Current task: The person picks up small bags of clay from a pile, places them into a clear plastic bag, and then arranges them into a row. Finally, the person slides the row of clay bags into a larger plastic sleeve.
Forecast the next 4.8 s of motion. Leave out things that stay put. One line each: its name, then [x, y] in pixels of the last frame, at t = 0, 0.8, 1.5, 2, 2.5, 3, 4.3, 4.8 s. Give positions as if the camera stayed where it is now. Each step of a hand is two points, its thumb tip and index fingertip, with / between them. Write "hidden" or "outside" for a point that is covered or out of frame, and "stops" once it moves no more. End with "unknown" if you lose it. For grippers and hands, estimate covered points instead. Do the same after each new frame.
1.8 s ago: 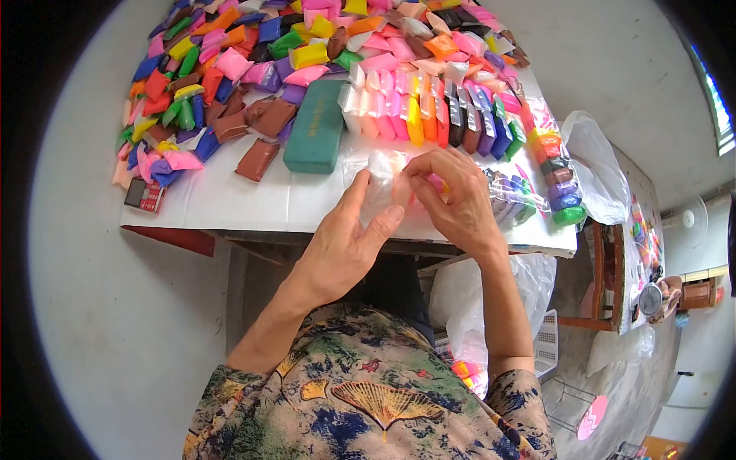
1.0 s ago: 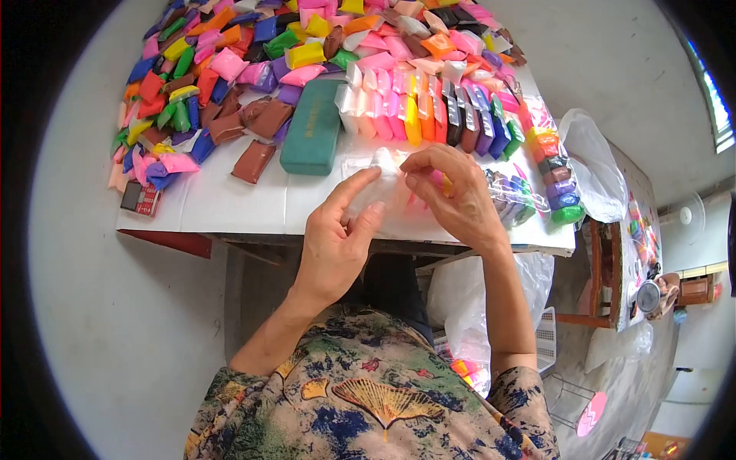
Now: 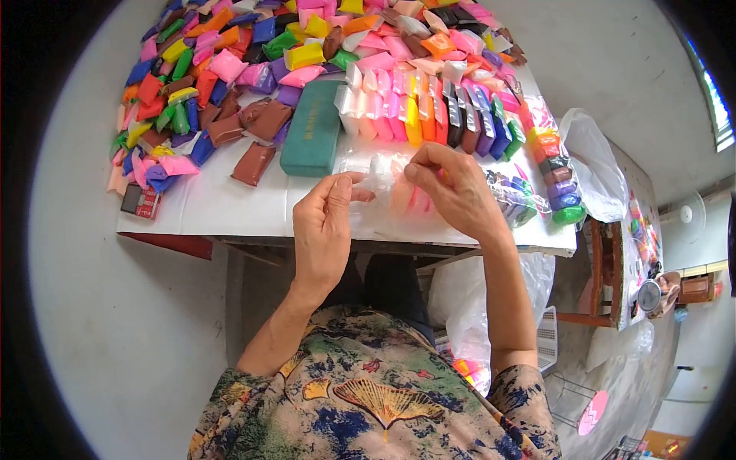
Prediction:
left hand: [346, 177]/[362, 176] [335, 173]/[349, 174] [403, 213]/[414, 179] [375, 204]/[369, 179] [411, 205]/[419, 181] [428, 212]/[439, 181] [420, 215]/[434, 185] [423, 214]/[431, 184]
right hand: [408, 170]/[416, 171] [409, 175]/[423, 171] [439, 177]/[446, 171] [487, 213]/[498, 196] [471, 213]/[480, 198] [530, 215]/[548, 202] [459, 216]/[463, 197] [547, 225]/[558, 211]

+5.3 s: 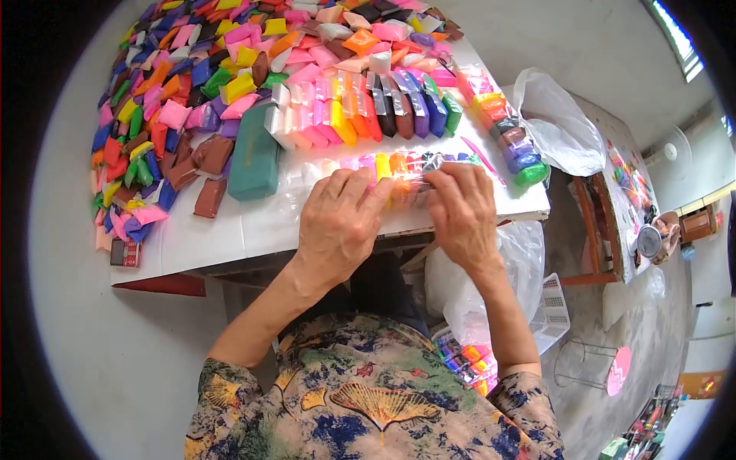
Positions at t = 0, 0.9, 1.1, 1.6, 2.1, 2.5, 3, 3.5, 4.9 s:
left hand: [371, 213]/[386, 180] [325, 208]/[328, 179] [323, 205]/[323, 179] [334, 205]/[322, 155] [311, 142]/[315, 137] [317, 206]/[318, 166] [294, 213]/[251, 167] [300, 215]/[282, 190] [309, 216]/[299, 191]
right hand: [432, 194]/[433, 175] [372, 201]/[375, 184] [465, 183]/[468, 175] [451, 194]/[459, 154] [468, 146]/[482, 147] [442, 184]/[451, 145] [458, 206]/[482, 139] [460, 206]/[484, 139] [459, 192]/[499, 152]

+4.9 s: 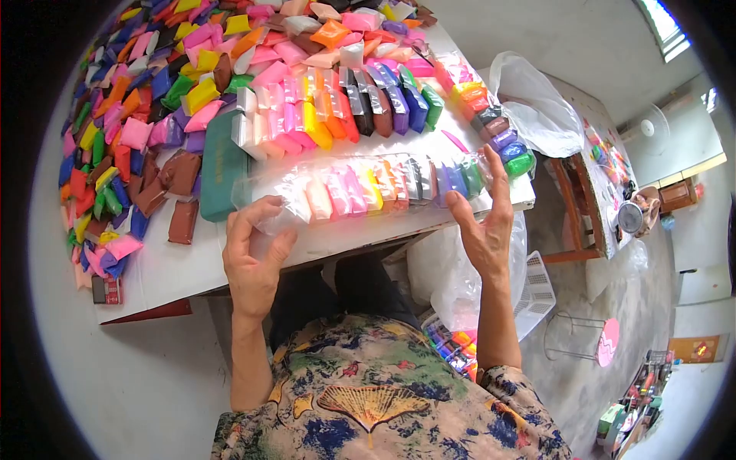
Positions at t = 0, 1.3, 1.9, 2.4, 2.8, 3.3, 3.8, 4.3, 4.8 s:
clear plastic sleeve of multicolored clay packets: [379, 187] [369, 187] [364, 187] [359, 188] [365, 187] [358, 187] [355, 187] [352, 188] [344, 190]
left hand: [291, 234]/[277, 208] [293, 239]/[278, 212] [291, 240]/[278, 213] [292, 240]/[278, 214] [293, 239]/[279, 213] [294, 241]/[278, 212] [294, 241]/[277, 214] [273, 236]/[265, 205] [226, 179]/[252, 140]
right hand: [447, 194]/[487, 149] [400, 194]/[465, 132] [389, 196]/[445, 128] [373, 202]/[427, 122] unknown

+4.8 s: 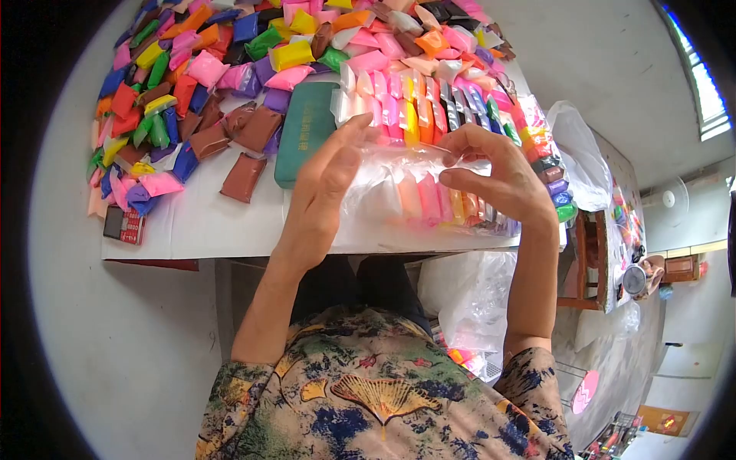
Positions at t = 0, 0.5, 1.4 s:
left hand: [360, 154]/[371, 123] [411, 200]/[400, 144] [388, 225]/[414, 198]
right hand: [440, 180]/[443, 156] [495, 214]/[493, 186] [480, 233]/[489, 234]

